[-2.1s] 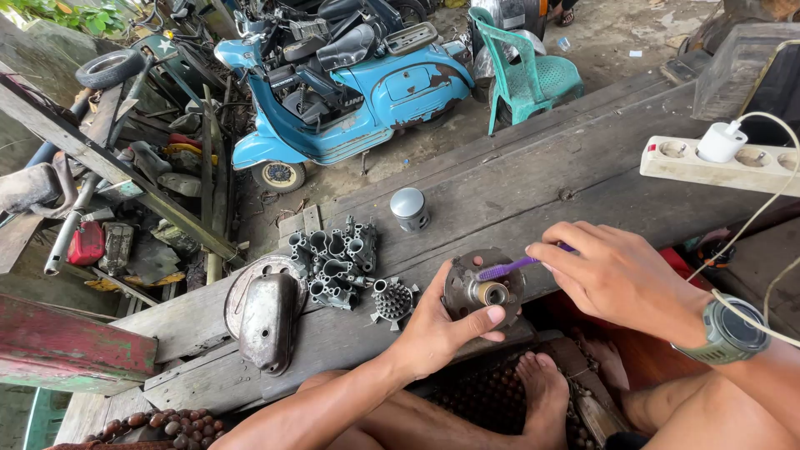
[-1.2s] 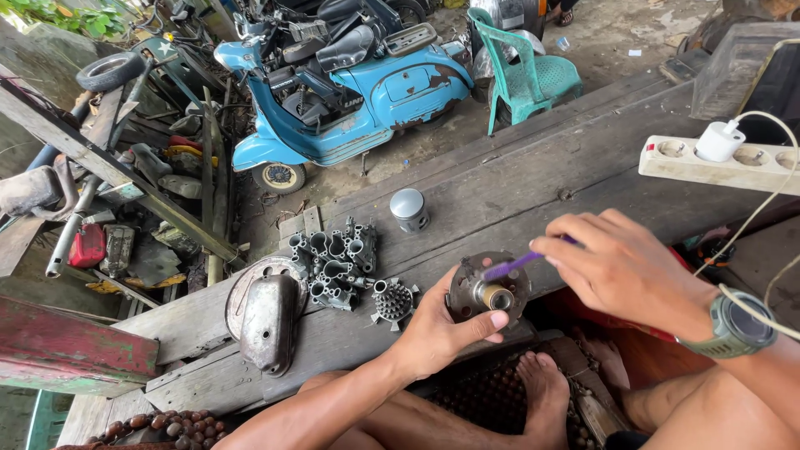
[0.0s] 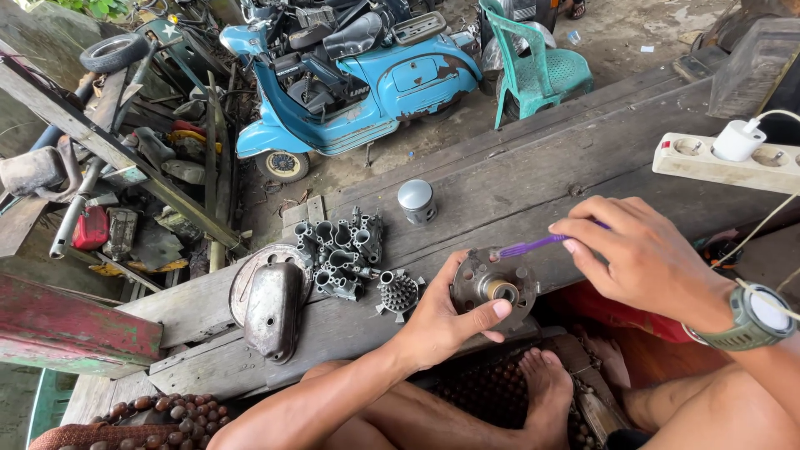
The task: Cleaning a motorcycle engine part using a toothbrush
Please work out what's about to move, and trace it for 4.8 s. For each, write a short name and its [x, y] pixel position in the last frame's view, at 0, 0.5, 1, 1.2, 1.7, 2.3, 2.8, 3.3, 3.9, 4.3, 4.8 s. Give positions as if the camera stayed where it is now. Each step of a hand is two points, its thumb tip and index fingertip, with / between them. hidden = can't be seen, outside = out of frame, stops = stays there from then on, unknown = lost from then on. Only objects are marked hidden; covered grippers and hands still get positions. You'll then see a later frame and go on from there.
purple toothbrush: [548, 240] [541, 254] [544, 255] [528, 245] [554, 239] [562, 250] [545, 260] [537, 259] [534, 251] [524, 256] [522, 264]
perforated metal disc with brass hub: [495, 288] [495, 290] [500, 288] [496, 282] [497, 286] [504, 299] [500, 304] [490, 308] [480, 309] [475, 303] [475, 311]
left hand: [504, 310]/[496, 260] [500, 307]/[497, 260] [501, 298]/[494, 247] [498, 290]/[488, 241] [498, 290]/[493, 244] [514, 331]/[507, 256] [513, 337]/[504, 260] [504, 344]/[497, 267] [490, 342]/[486, 269] [486, 332]/[477, 264] [486, 341]/[475, 274]
right hand: [575, 245]/[558, 230] [564, 264]/[544, 248] [552, 264]/[556, 255] [547, 270]/[549, 250] [575, 254]/[579, 231] [582, 259]/[582, 243] [568, 266]/[560, 251] [555, 263]/[551, 250] [550, 255]/[546, 244] [538, 260]/[534, 252] [538, 269]/[530, 258]

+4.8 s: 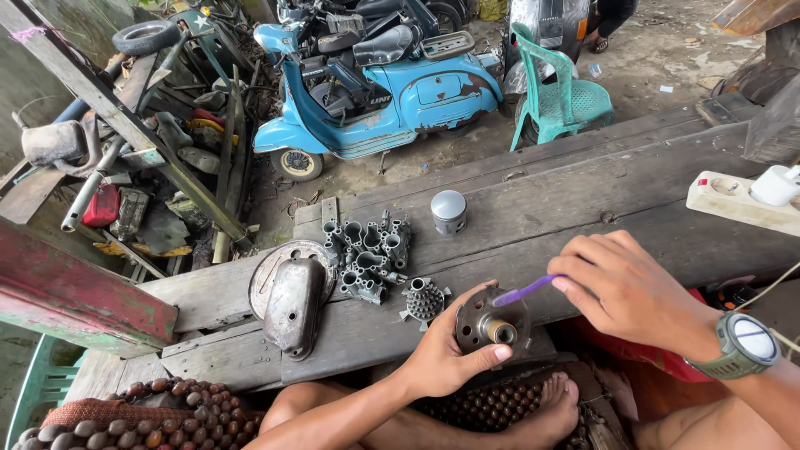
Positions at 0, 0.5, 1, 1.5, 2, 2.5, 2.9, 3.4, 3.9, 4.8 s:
left hand: [504, 355]/[494, 288] [512, 373]/[506, 291] [500, 360]/[491, 284] [499, 351]/[490, 284] [499, 355]/[494, 288] [503, 358]/[501, 293] stops
right hand: [559, 287]/[552, 276] [570, 297]/[563, 286] [553, 279]/[549, 267] [548, 283]/[543, 274] [555, 272]/[551, 261] [552, 280]/[550, 268] [561, 271]/[557, 260] [568, 274]/[565, 261] [569, 271]/[565, 260] [564, 277]/[558, 264]

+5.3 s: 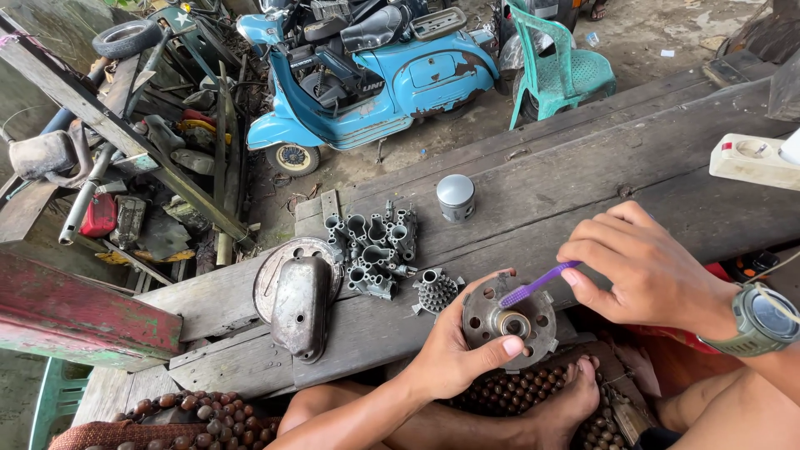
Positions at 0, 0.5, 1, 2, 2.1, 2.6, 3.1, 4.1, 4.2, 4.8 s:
purple toothbrush: [550, 275] [557, 255] [552, 265] [570, 222] [568, 213] [535, 262] [529, 266] [528, 277] stops
perforated metal disc with brass hub: [509, 321] [508, 317] [503, 308] [504, 302] [501, 300] [494, 293] [489, 295] [471, 317] [473, 319] [478, 317]
left hand: [517, 347]/[512, 279] [516, 347]/[508, 275] [514, 334]/[501, 277] [509, 326]/[497, 268] [510, 327]/[494, 263] [502, 321]/[484, 258] [505, 333]/[478, 253] [483, 351]/[462, 269] [483, 353]/[464, 271] [487, 351]/[469, 273]
right hand: [572, 274]/[566, 258] [576, 254]/[574, 244] [569, 267]/[564, 254] [583, 241]/[573, 222] [582, 252]/[563, 229] [552, 274]/[537, 249] [535, 281]/[532, 263] [550, 275]/[534, 261] [549, 272]/[532, 260] [549, 285]/[529, 268]

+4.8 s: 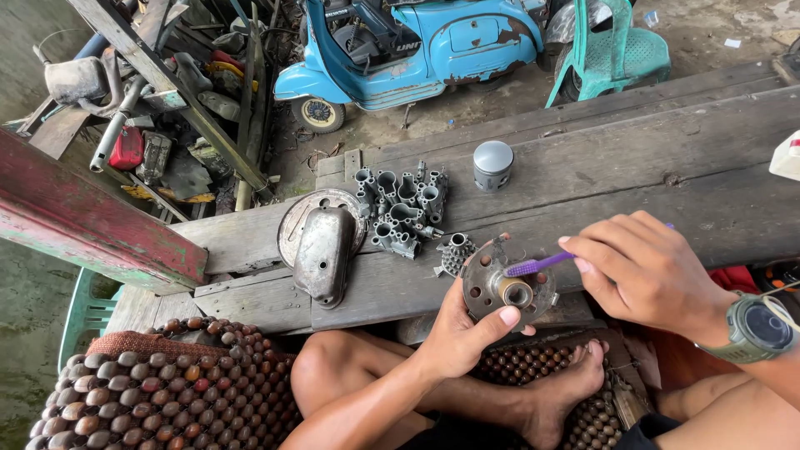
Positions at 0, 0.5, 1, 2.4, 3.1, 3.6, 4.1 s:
purple toothbrush: [562, 255] [581, 241] [570, 253] [577, 242] [574, 239] [570, 266] hidden
left hand: [513, 316]/[503, 241] [517, 317]/[507, 239] [514, 316]/[502, 239] [522, 321]/[506, 253] [524, 317]/[515, 253] [502, 292]/[516, 250] [337, 227]/[505, 126]
right hand: [584, 262]/[567, 241] [608, 246]/[589, 226] [593, 260]/[573, 239] [602, 246]/[591, 230] [601, 241]/[579, 225] [556, 280]/[549, 263] [629, 241]/[627, 228]

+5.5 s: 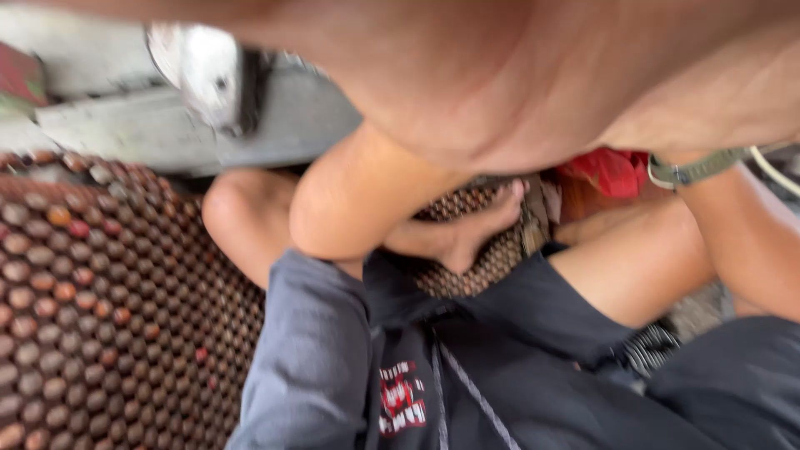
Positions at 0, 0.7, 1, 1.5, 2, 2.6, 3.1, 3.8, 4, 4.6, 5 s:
purple toothbrush: hidden [596, 28] [546, 68] [523, 70] [537, 54] [512, 75] [525, 70] [520, 80] stops
perforated metal disc with brass hub: hidden [529, 78] [493, 109] [461, 99] [461, 106] [458, 110] [455, 108] [463, 111] stops
left hand: [512, 13]/outside [495, 59]/[503, 21] [497, 142]/[479, 77] [468, 137]/[455, 73] [473, 147]/[461, 78] [474, 149]/[448, 77] [471, 149]/[451, 77] [479, 154]/[469, 80] [479, 154]/[469, 82] [479, 155]/[473, 84] [480, 155]/[477, 87]

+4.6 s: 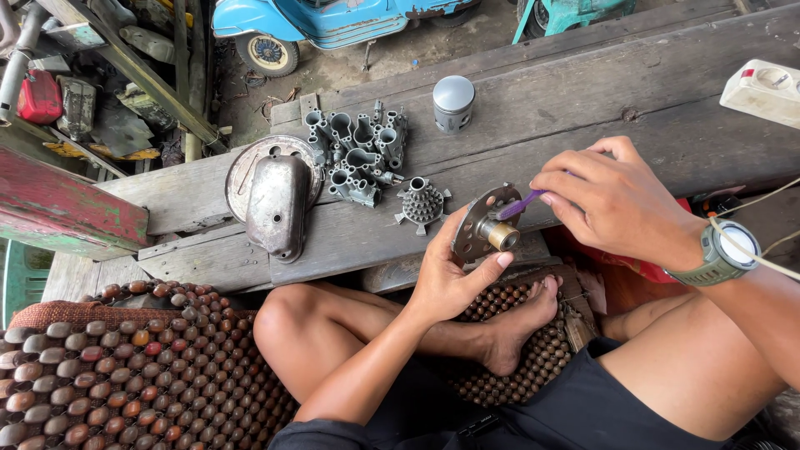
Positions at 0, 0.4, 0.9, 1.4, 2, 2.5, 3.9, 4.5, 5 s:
purple toothbrush: [530, 198] [530, 198] [533, 194] [535, 194] [537, 189] [530, 196] [518, 189] [488, 211] [522, 252]
perforated metal disc with brass hub: [488, 226] [490, 227] [491, 227] [492, 227] [492, 229] [489, 229] [459, 235] [443, 250] [465, 275]
left hand: [505, 261]/[491, 203] [506, 261]/[495, 205] [509, 262]/[499, 206] [507, 263]/[498, 209] [507, 262]/[498, 207] [502, 261]/[491, 205] [480, 263]/[458, 210] [455, 284]/[440, 233] [465, 319]/[462, 255]
right hand: [546, 199]/[536, 188] [547, 198]/[535, 188] [551, 196]/[536, 184] [553, 196]/[537, 185] [554, 194]/[537, 180] [553, 198]/[537, 187] [539, 188]/[525, 177] [485, 226]/[485, 226] [523, 269]/[514, 260]

